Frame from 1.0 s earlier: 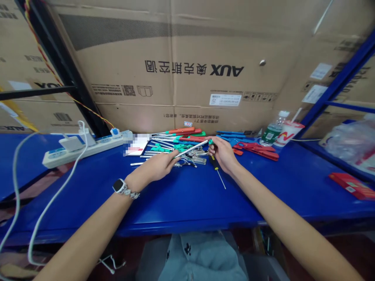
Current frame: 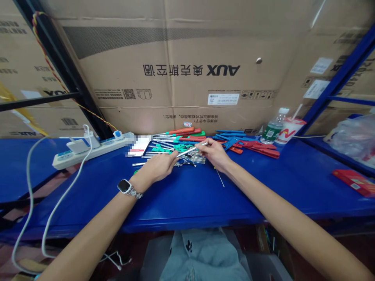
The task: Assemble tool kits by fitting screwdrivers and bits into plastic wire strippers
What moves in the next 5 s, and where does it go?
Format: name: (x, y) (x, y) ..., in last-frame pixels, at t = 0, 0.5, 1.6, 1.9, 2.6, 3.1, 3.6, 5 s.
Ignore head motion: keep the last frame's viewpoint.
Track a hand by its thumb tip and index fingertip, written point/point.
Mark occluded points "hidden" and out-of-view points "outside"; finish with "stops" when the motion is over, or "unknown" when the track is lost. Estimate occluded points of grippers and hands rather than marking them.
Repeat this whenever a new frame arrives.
green long-neck lighter with metal tube: (178, 156) (184, 153) (191, 147) (194, 137) (171, 175) (185, 170) (178, 172) (158, 178)
black and yellow screwdriver: (217, 170) (217, 170) (217, 170) (217, 170) (217, 170) (213, 164) (194, 146) (189, 144)
left hand: (179, 159)/(177, 161) (178, 163)/(181, 151) (183, 159)/(181, 160) (190, 160)/(192, 160) (175, 159)/(164, 172) (197, 176)/(194, 166) (190, 172)/(191, 170) (171, 158)/(174, 158)
right hand: (192, 148)/(199, 148) (179, 153)/(185, 154) (188, 143)/(192, 147) (178, 154)/(183, 151) (174, 182)/(173, 171) (210, 164)/(213, 157) (190, 143)/(194, 134) (184, 143)/(189, 134)

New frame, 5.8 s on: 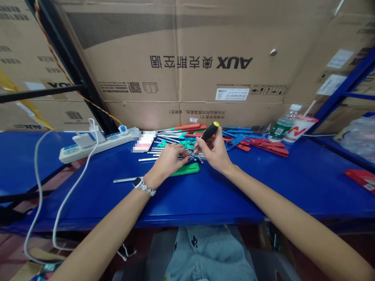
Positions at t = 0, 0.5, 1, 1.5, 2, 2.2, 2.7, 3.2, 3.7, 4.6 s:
green long-neck lighter with metal tube: (177, 172) (186, 166) (186, 166) (186, 166) (174, 170) (174, 170) (174, 170) (174, 170) (174, 170) (185, 167)
left hand: (190, 157)/(188, 160) (198, 170)/(195, 166) (198, 170)/(194, 166) (198, 171)/(194, 166) (212, 130)/(203, 127) (206, 128)/(207, 126) (209, 129)/(206, 130) (208, 126)/(208, 131) (194, 138)/(190, 140) (197, 171)/(194, 167)
right hand: (195, 138)/(201, 129) (198, 139)/(204, 130) (194, 143)/(200, 137) (191, 146)/(193, 140) (186, 146)/(192, 145) (190, 145)/(191, 142) (189, 147)/(193, 140) (190, 146)/(196, 144) (192, 149)/(193, 148) (187, 148)/(195, 147)

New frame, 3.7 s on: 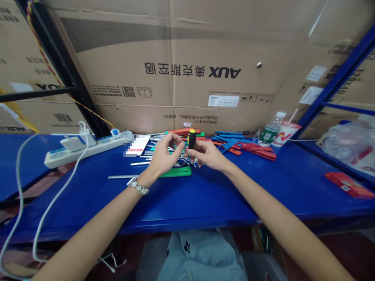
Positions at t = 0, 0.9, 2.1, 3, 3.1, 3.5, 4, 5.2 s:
green long-neck lighter with metal tube: (164, 173) (178, 172) stops
left hand: (186, 143)/(183, 145) (190, 175)/(187, 171) stops

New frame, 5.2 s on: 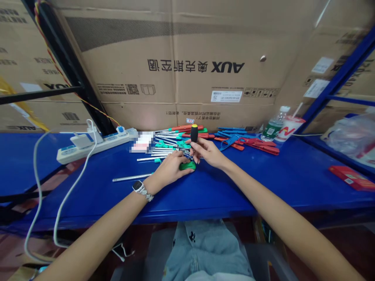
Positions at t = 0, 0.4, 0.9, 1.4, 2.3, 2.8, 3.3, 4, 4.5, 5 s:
green long-neck lighter with metal tube: (182, 166) (182, 167) (182, 167) (181, 167) (182, 168) (189, 140) (186, 125) (206, 122) stops
black and yellow screwdriver: (194, 140) (197, 142) (193, 142) (194, 141) (216, 159) stops
left hand: (193, 170)/(191, 165) (194, 169)/(190, 165) (193, 170)/(191, 164) (193, 170)/(190, 164) (187, 173)/(184, 167) (192, 153)/(195, 145) (178, 130)/(183, 131) (208, 133)/(207, 134) (223, 146)/(223, 142) (222, 136)/(220, 133)
right hand: (188, 145)/(188, 145) (183, 145)/(188, 139) (183, 147)/(191, 147) (187, 146)/(190, 146) (213, 158)/(217, 157) (193, 150)/(188, 145) (200, 132)/(198, 130) (231, 137)/(221, 134) (238, 144)/(232, 136) (239, 142)/(232, 136)

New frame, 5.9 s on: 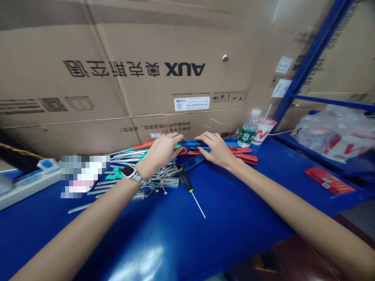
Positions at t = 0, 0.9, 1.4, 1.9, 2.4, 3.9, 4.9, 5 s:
blue plastic casing half: (193, 162) (180, 159) (158, 188) (150, 218) (146, 220) stops
left hand: (183, 147)/(184, 144) (172, 160)/(171, 157) (150, 193)/(153, 193) (142, 234)/(139, 223) (133, 178)/(140, 179) (137, 186)/(144, 181) stops
right hand: (199, 147)/(193, 141) (188, 158)/(183, 153) (173, 186)/(168, 185) (161, 221)/(156, 212) (163, 184)/(160, 182) (150, 182)/(152, 183) stops

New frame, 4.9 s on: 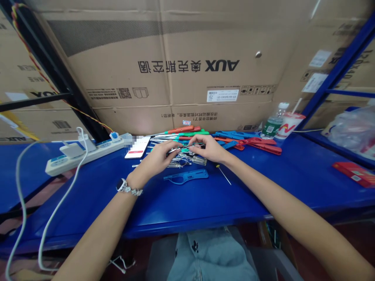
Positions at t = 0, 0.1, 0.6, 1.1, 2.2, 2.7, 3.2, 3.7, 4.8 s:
small metal cylinder with wires: (181, 149) (179, 150) (180, 153) (180, 154) (181, 157) (181, 157) (182, 158) (183, 156) (180, 156)
left hand: (180, 150)/(184, 149) (180, 150)/(184, 149) (182, 155)/(185, 153) (185, 155)/(185, 156) (184, 160)/(185, 154) (182, 158)/(181, 156) (184, 159)/(185, 159) (183, 159)/(187, 154) (174, 158)/(174, 159)
right hand: (189, 148)/(190, 148) (189, 149)/(190, 150) (190, 148)/(194, 154) (188, 150)/(192, 157) (186, 156)/(191, 162) (185, 160)/(188, 161) (186, 160)/(187, 163) (187, 158)/(187, 160) (194, 158)/(191, 156)

